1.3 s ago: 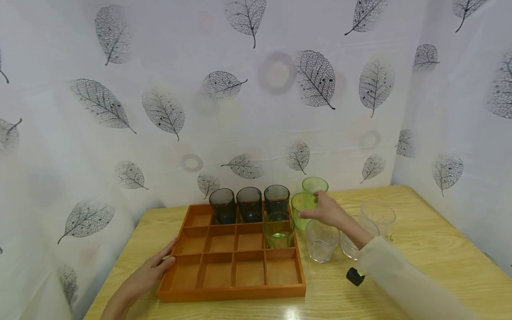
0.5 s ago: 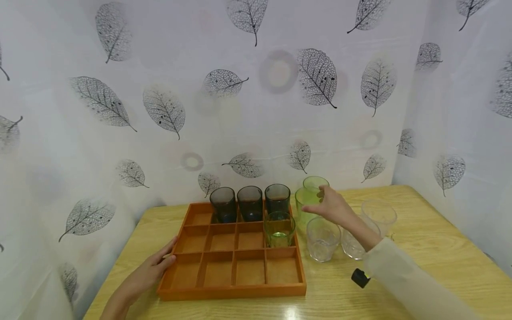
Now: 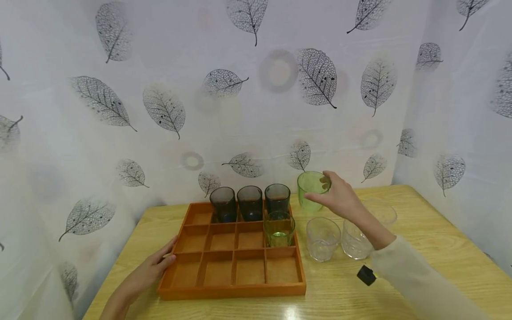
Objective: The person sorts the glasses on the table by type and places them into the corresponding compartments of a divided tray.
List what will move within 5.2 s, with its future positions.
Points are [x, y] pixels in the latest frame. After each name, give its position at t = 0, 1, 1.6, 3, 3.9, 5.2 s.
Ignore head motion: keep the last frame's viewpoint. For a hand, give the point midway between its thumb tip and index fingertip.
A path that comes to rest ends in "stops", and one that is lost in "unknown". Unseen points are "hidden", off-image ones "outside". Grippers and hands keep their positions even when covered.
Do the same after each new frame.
green glass: [311, 191] [268, 203] [247, 218] [247, 233] stops
right hand: [315, 183] [267, 194] [247, 209] [243, 228] [274, 204] [325, 183]

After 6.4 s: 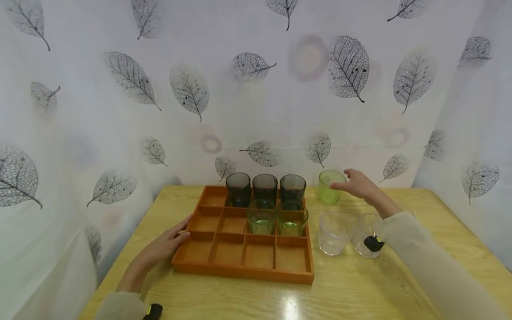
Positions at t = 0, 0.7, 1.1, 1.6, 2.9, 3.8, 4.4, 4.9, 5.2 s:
green glass: [330, 188] [331, 188] [331, 188] [335, 182] [316, 191] [255, 199] [234, 201] [230, 210] [231, 214]
right hand: [337, 178] [335, 181] [335, 181] [339, 174] [316, 181] [253, 189] [233, 191] [229, 202] [230, 206]

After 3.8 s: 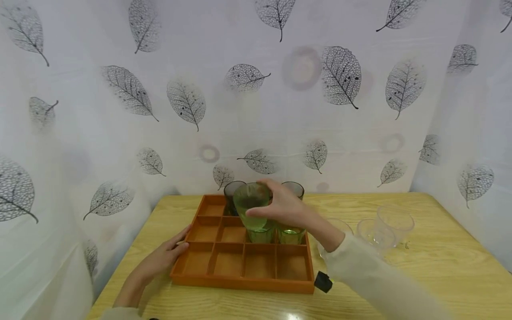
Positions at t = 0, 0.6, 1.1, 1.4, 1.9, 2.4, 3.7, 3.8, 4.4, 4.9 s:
green glass: [253, 206] [232, 209] [228, 217] [229, 222] [231, 226] stops
right hand: [250, 196] [230, 199] [227, 210] [228, 214] [229, 217] [234, 210] [300, 208] [306, 207] [332, 216] [335, 227]

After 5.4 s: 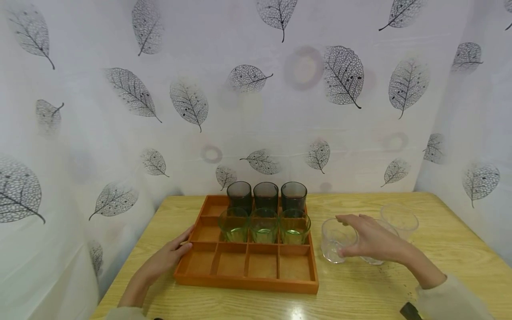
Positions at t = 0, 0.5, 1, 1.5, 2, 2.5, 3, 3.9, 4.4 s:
clear glass: [338, 241] [339, 241] [340, 236] [337, 239] [329, 243] [317, 246] [302, 250] [298, 256] [297, 258]
right hand: [337, 235] [337, 235] [339, 230] [335, 234] [326, 238] [313, 239] [300, 246] [296, 254] [298, 251]

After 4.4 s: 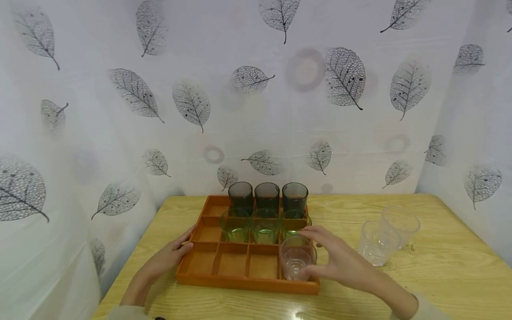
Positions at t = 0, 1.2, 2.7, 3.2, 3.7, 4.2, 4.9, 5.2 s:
clear glass: [379, 243] [379, 243] [377, 243] [376, 241] [366, 238] [356, 237] [324, 224] [307, 222]
right hand: [299, 252] [364, 232] [377, 236] [375, 236] [366, 234] [352, 231] [317, 216] [300, 214]

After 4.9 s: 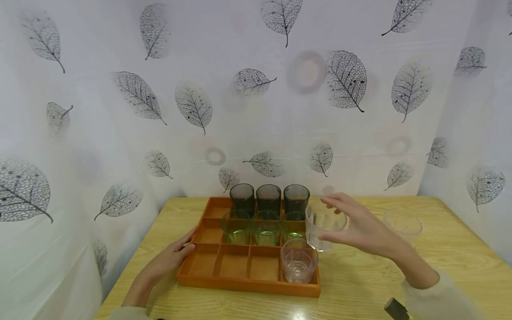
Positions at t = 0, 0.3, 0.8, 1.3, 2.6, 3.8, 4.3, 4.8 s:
clear glass: [326, 226] [308, 223] [276, 230] [261, 243] [264, 259] stops
right hand: [318, 217] [302, 215] [270, 223] [254, 237] [263, 247] [321, 221] [356, 211] [389, 208]

